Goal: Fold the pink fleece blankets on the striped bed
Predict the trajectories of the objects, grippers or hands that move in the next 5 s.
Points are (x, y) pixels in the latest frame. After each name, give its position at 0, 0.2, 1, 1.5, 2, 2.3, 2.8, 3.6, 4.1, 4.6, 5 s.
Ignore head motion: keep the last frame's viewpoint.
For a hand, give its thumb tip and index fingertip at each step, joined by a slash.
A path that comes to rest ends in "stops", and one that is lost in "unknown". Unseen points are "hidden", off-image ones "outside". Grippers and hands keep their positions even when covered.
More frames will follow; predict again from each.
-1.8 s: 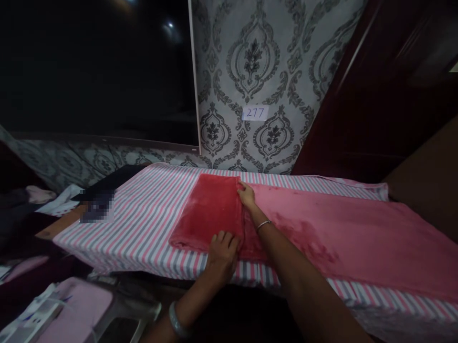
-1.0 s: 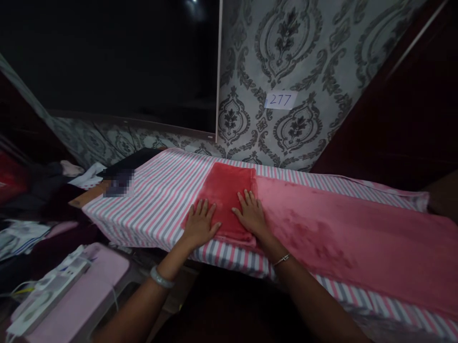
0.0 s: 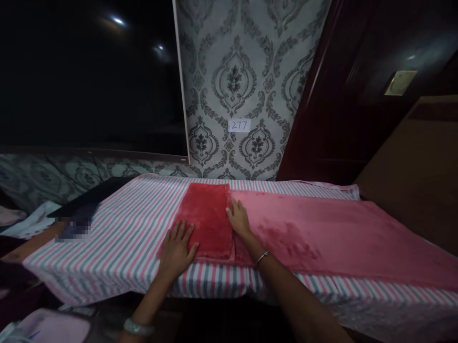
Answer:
left hand: (196, 242)/(193, 226) (194, 242)/(192, 226) (226, 254)/(235, 242) (226, 238)/(229, 223) (229, 245)/(228, 223) (221, 228)/(224, 215) (210, 195)/(206, 189) (207, 194)/(204, 189) (211, 208)/(209, 199) (212, 219)/(209, 208) (211, 219)/(210, 208)
right hand: (227, 210)/(230, 199) (228, 203)/(229, 192) (233, 200)/(230, 193) (227, 193)/(230, 185) (219, 200)/(225, 192) (219, 200)/(225, 192) (218, 200)/(225, 192) (219, 201)/(226, 192) (221, 206)/(223, 196) (219, 221)/(220, 208) (222, 224)/(225, 214)

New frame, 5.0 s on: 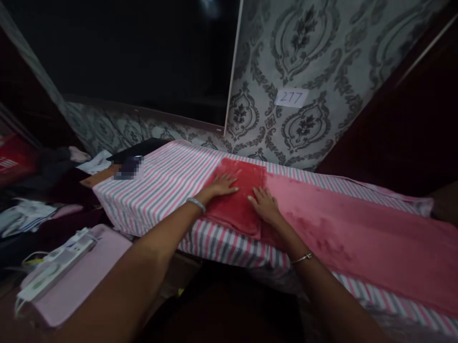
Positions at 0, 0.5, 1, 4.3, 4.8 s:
left hand: (237, 190)/(236, 180) (225, 201)/(227, 187) (223, 198)/(225, 186) (220, 178)/(222, 170) unknown
right hand: (247, 197)/(250, 188) (240, 212)/(243, 197) (253, 228)/(251, 212) (218, 212)/(217, 198) (272, 223)/(272, 210)

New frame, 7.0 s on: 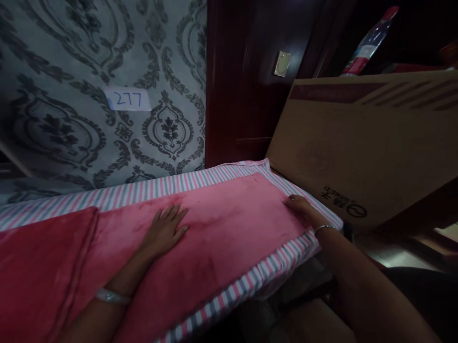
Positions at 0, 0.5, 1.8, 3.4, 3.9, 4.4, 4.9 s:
pink fleece blanket: (140, 262) (138, 262) (137, 261) (87, 306) (107, 285) (101, 285) (102, 284)
right hand: (284, 202)/(286, 204) (285, 199)/(283, 197) (271, 208)/(271, 201) (219, 275)/(206, 260) (182, 303)/(174, 274) (171, 318)/(154, 297) (163, 314)/(149, 297)

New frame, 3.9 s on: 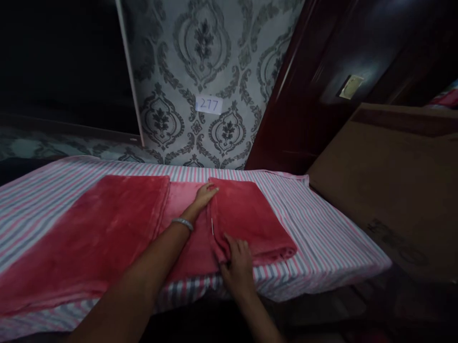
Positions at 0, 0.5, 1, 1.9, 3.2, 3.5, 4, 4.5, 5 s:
left hand: (217, 191)/(216, 184) (209, 191)/(210, 180) (209, 190)/(208, 178) (207, 191)/(208, 178) (227, 204)/(224, 190) (228, 203)/(225, 190) (232, 219)/(234, 203) stops
right hand: (224, 259)/(222, 236) (218, 264)/(209, 244) (212, 259)/(204, 243) (213, 267)/(204, 247) (216, 252)/(216, 229) (217, 250)/(217, 228) (290, 255)/(289, 237) (279, 255)/(283, 235) (289, 255)/(284, 236)

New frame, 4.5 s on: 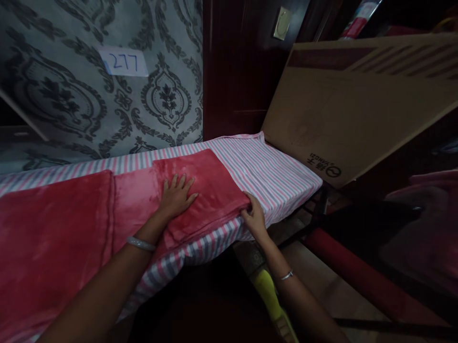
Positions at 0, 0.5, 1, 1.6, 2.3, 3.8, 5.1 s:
pink fleece blanket: (137, 214) (136, 214) (136, 216) (138, 210) (135, 222) (141, 218) (141, 223)
left hand: (196, 194)/(193, 179) (195, 194)/(192, 179) (194, 196)/(191, 181) (215, 164)/(209, 155) (210, 167)/(204, 157) (164, 214)/(173, 207) (179, 184)/(174, 170)
right hand: (242, 209)/(242, 192) (249, 206)/(244, 193) (249, 209)/(242, 193) (249, 209)/(244, 191) (249, 212)/(243, 197) (187, 231)/(181, 234) (201, 207)/(200, 189)

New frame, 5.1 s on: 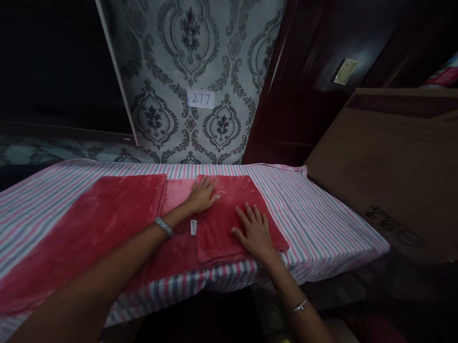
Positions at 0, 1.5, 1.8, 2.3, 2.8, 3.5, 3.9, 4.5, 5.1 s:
pink fleece blanket: (179, 219) (179, 219) (179, 219) (179, 219) (179, 219) (180, 227) (183, 225) (188, 230) (186, 230)
left hand: (218, 199)/(216, 184) (165, 200)/(159, 188) (166, 204)/(164, 193) (94, 216)/(87, 204) (74, 226)/(67, 224) (77, 207)/(77, 212) (98, 191)/(92, 191) (103, 195)/(98, 192) (100, 194)/(98, 195)
right hand: (234, 227)/(236, 209) (203, 268)/(197, 243) (202, 268)/(197, 243) (187, 252)/(180, 234) (137, 282)/(129, 256) (146, 213)/(150, 200) (152, 200)/(149, 190) (151, 208)/(155, 192) (153, 209)/(156, 194)

